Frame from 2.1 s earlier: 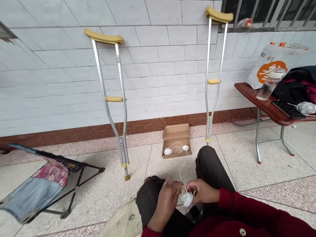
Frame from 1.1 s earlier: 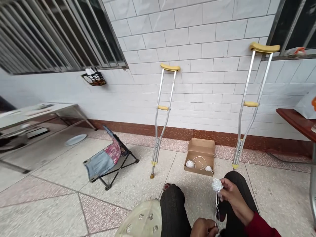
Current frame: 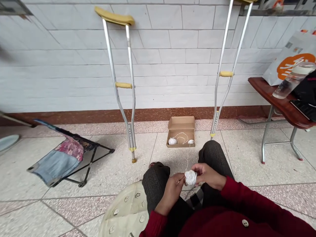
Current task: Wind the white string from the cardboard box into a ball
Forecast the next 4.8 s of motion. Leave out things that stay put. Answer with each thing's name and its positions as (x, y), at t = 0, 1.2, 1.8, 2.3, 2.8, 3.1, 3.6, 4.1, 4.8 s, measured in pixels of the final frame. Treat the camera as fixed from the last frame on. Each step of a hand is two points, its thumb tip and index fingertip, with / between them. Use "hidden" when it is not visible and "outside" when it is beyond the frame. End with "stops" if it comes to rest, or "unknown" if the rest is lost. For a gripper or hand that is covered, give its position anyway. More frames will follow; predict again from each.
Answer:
white string ball: (191, 178) (193, 176) (190, 156) (192, 170) (191, 182) (195, 166) (192, 187) (192, 161) (195, 157)
left hand: (188, 176)/(188, 186) (188, 172)/(189, 181) (191, 183)/(191, 190) (189, 172)/(192, 179) (187, 178)/(190, 182) (195, 178)/(195, 188) (188, 180)/(190, 188) (194, 187)/(193, 198) (195, 188)/(193, 200)
right hand: (191, 184)/(191, 176) (194, 183)/(193, 175) (191, 161)/(191, 154) (193, 177)/(192, 169) (195, 187)/(193, 179) (197, 172)/(194, 166) (197, 190)/(195, 180) (193, 169)/(192, 160) (196, 163)/(197, 158)

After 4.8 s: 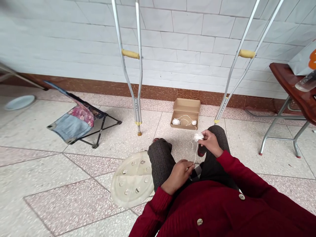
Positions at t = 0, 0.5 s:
white string ball: (198, 138) (197, 152)
right hand: (198, 143)/(200, 139) (197, 156)/(198, 151)

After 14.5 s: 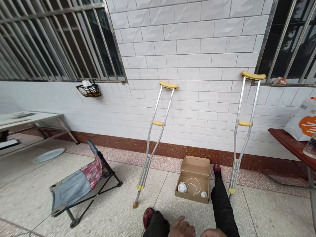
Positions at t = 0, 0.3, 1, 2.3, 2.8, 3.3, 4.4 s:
white string ball: hidden (209, 205) (213, 214) (212, 220) (209, 219) (211, 192) (214, 223)

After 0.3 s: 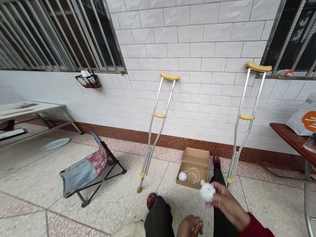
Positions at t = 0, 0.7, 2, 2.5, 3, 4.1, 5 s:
white string ball: (207, 192) (211, 200) (209, 205) (207, 204) (210, 181) (211, 208) (206, 233)
right hand: (207, 197)/(207, 191) (210, 204)/(209, 198) (211, 211)/(213, 204) (210, 213)/(205, 196) (211, 187)/(210, 179) (212, 215)/(212, 206) outside/(206, 229)

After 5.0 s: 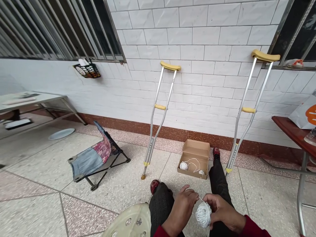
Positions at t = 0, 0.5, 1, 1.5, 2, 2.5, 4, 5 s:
white string ball: (203, 215) (206, 174) (206, 204) (205, 197) (206, 190) (204, 190) (204, 213) (206, 201)
left hand: (196, 197)/(199, 204) (206, 210)/(206, 223) (198, 200)/(202, 206) (200, 207)/(201, 215) (203, 206)/(204, 216) (200, 211)/(200, 218) (199, 201)/(200, 207) (200, 206)/(201, 213)
right hand: (205, 225)/(204, 211) (208, 180)/(207, 172) (207, 216)/(205, 202) (206, 204)/(207, 195) (209, 198)/(206, 186) (206, 197)/(206, 189) (210, 221)/(204, 209) (209, 206)/(208, 198)

